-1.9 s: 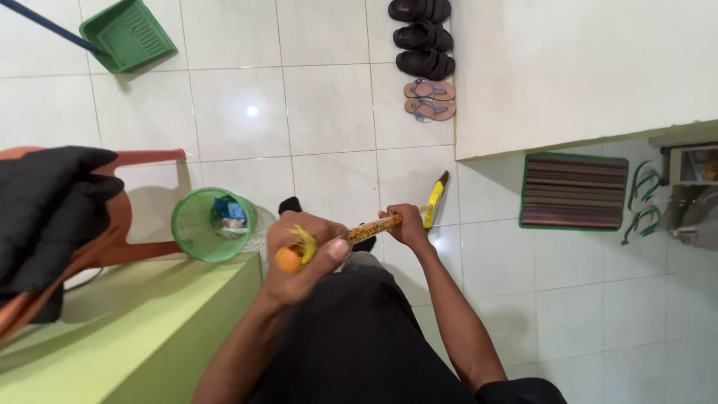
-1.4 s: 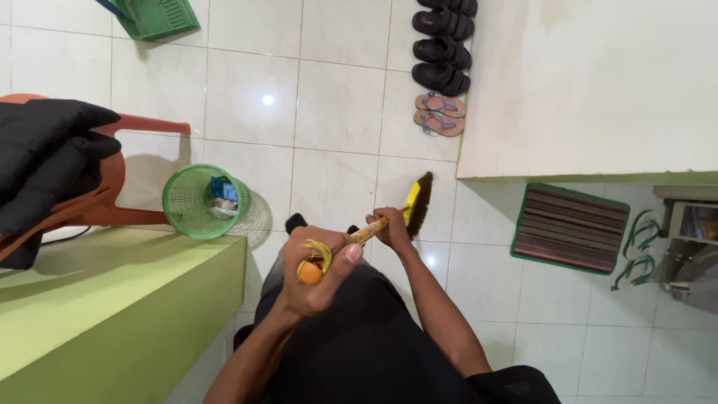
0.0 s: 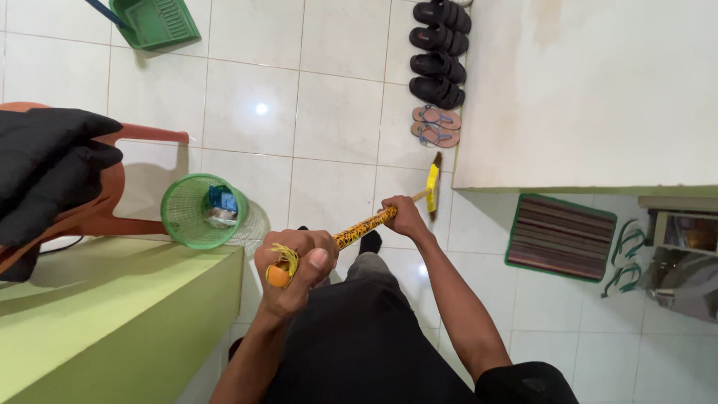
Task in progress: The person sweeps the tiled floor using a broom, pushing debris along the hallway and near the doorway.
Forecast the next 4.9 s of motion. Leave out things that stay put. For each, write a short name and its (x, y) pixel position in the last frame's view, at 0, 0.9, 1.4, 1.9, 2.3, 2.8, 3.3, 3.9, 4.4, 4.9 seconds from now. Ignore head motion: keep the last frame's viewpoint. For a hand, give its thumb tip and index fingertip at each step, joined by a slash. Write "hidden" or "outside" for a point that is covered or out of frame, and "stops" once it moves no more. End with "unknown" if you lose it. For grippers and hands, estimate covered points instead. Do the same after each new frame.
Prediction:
broom with yellow leopard-print handle: (379, 218) (426, 210) (386, 215) (357, 216) (359, 221) (380, 210) (347, 223) (304, 243) (341, 259) (412, 280)
left hand: (320, 251)/(302, 279) (413, 232)/(401, 263) (364, 245)/(343, 278) (325, 261)/(299, 292) (320, 299)/(298, 322) (343, 260)/(325, 293) (307, 284)/(289, 316) (236, 346)/(209, 372) (258, 358)/(239, 374) (375, 322)/(356, 347)
right hand: (379, 212)/(396, 212) (416, 210)/(421, 205) (378, 212)/(392, 209) (355, 212)/(367, 211) (357, 213)/(375, 213) (378, 206)/(392, 201) (350, 216)/(362, 213) (315, 232)/(332, 227) (345, 241)/(364, 241) (400, 262)/(415, 266)

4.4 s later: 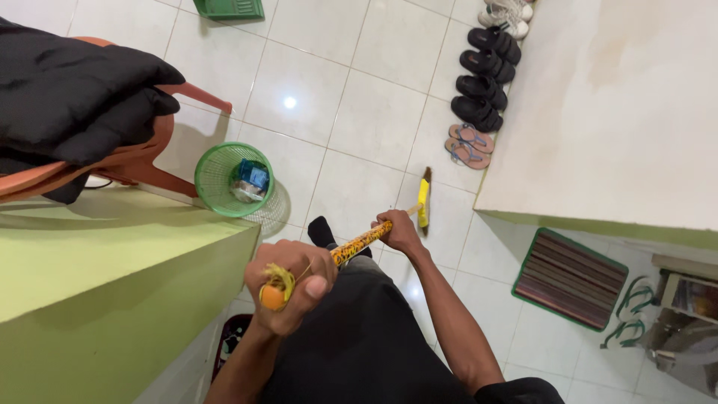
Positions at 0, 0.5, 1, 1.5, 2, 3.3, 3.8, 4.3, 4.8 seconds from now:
broom with yellow leopard-print handle: (378, 231) (437, 270) (433, 259) (397, 224) (382, 209) (621, 253) (605, 274) (560, 307) (463, 312)
left hand: (321, 280)/(293, 295) (421, 283)/(395, 305) (439, 277)/(409, 308) (398, 234)/(364, 256) (348, 215)/(322, 231) (518, 239)/(513, 233) (529, 266)/(520, 247) (511, 283)/(507, 274) (437, 288)/(434, 283)
right hand: (371, 224)/(390, 228) (417, 259)/(431, 266) (408, 245)/(421, 254) (381, 216)/(395, 224) (370, 205)/(390, 216) (624, 242)/(620, 239) outside outside (684, 337)/(651, 350)

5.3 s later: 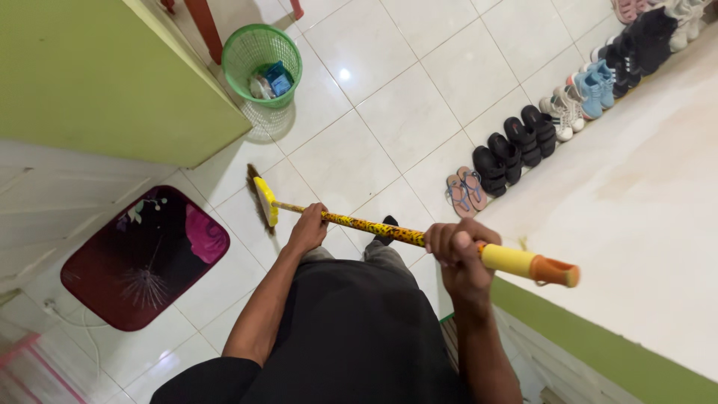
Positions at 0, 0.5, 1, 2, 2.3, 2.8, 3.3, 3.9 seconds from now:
broom with yellow leopard-print handle: (340, 220) (383, 210) (424, 196) (339, 236) (347, 231) (386, 229) (423, 199) (399, 208)
left hand: (327, 220)/(325, 213) (366, 215)/(363, 207) (404, 203)/(402, 194) (339, 242)/(333, 237) (347, 240)/(341, 236) (375, 239)/(368, 234) (406, 211)/(400, 203) (384, 220)/(379, 215)
right hand: (461, 233)/(463, 258) (474, 225)/(498, 250) (554, 206)/(559, 239) (418, 202)/(427, 216) (453, 181)/(455, 199) (474, 189)/(499, 207) (552, 170)/(580, 188) (571, 121)/(582, 154)

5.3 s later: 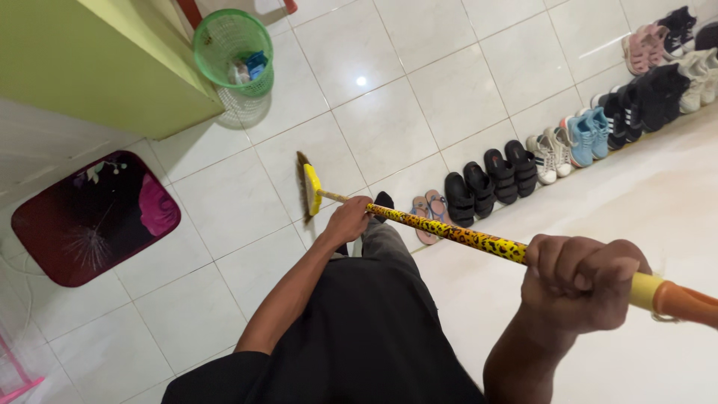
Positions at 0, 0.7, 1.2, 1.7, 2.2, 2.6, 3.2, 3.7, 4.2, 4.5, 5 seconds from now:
broom with yellow leopard-print handle: (379, 210) (306, 193) (332, 189) (384, 182) (344, 151) (282, 142) (246, 134) (299, 134) (309, 129) (271, 135) (211, 140)
left hand: (371, 213)/(371, 204) (303, 197)/(293, 182) (331, 193)/(319, 176) (381, 190)/(375, 170) (346, 164)/(340, 153) (292, 158)/(287, 148) (251, 149)/(248, 136) (302, 151)/(300, 135) (313, 146)/(312, 135) (281, 149)/(278, 139) (228, 151)/(225, 139)
right hand: (632, 263)/(585, 284) (409, 214)/(405, 230) (415, 210)/(418, 229) (528, 238)/(511, 243) (556, 187)/(515, 199) (433, 158)/(414, 179) (316, 155)/(320, 178) (376, 164)/(374, 191) (457, 176)/(437, 200) (419, 159)/(403, 188) (272, 175)/(282, 193)

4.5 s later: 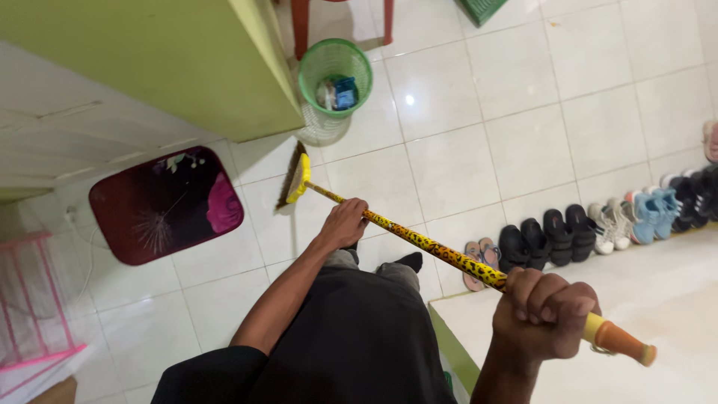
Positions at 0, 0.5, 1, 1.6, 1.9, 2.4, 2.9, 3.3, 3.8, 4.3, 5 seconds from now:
broom with yellow leopard-print handle: (377, 220) (316, 218) (361, 233) (397, 241) (389, 233) (406, 249) (444, 274) (449, 269) (456, 282) (485, 313) (378, 259)
left hand: (367, 220)/(365, 209) (313, 215)/(311, 203) (349, 228)/(350, 213) (379, 234)/(379, 224) (366, 224)/(371, 213) (380, 237)/(387, 218) (412, 260)/(414, 247) (412, 246)/(417, 238) (416, 256)/(426, 245) (447, 290)/(452, 280) (355, 243)/(354, 235)
right hand: (589, 302)/(552, 319) (420, 296)/(415, 304) (465, 324)/(458, 342) (575, 381)/(546, 396) (525, 353)/(507, 370) (505, 367)/(496, 394) outside outside outside outside (526, 368)/(514, 390)

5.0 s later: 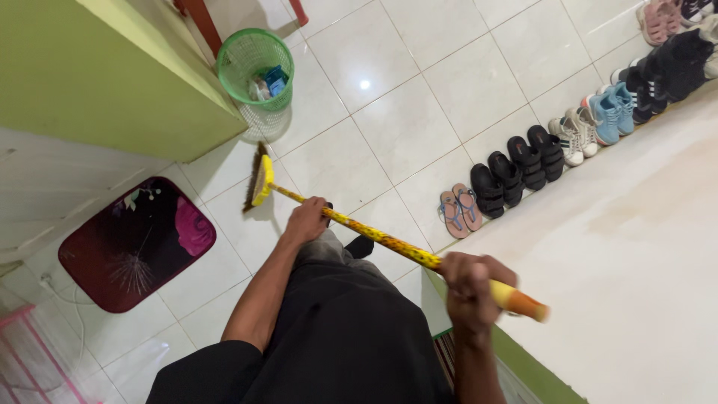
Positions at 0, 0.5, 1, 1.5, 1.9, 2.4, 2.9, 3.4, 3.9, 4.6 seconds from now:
broom with yellow leopard-print handle: (339, 218) (330, 221) (390, 218) (414, 216) (409, 205) (417, 173) (366, 155) (359, 127) (367, 151) (384, 196)
left hand: (328, 216)/(326, 208) (325, 224)/(321, 215) (379, 217)/(377, 207) (395, 215)/(394, 203) (378, 197)/(374, 182) (366, 127)/(369, 113) (362, 80)/(387, 61) (366, 89)/(402, 96) (389, 121)/(388, 119) (410, 106)/(406, 90)
right hand: (479, 267)/(478, 294) (409, 260)/(426, 287) (499, 274)/(512, 306) (547, 278)/(537, 266) (542, 259)/(553, 227) (421, 173)/(423, 168) (349, 148)/(354, 144) (340, 136)/(360, 133) (352, 159)/(363, 155) (362, 203)/(371, 210)

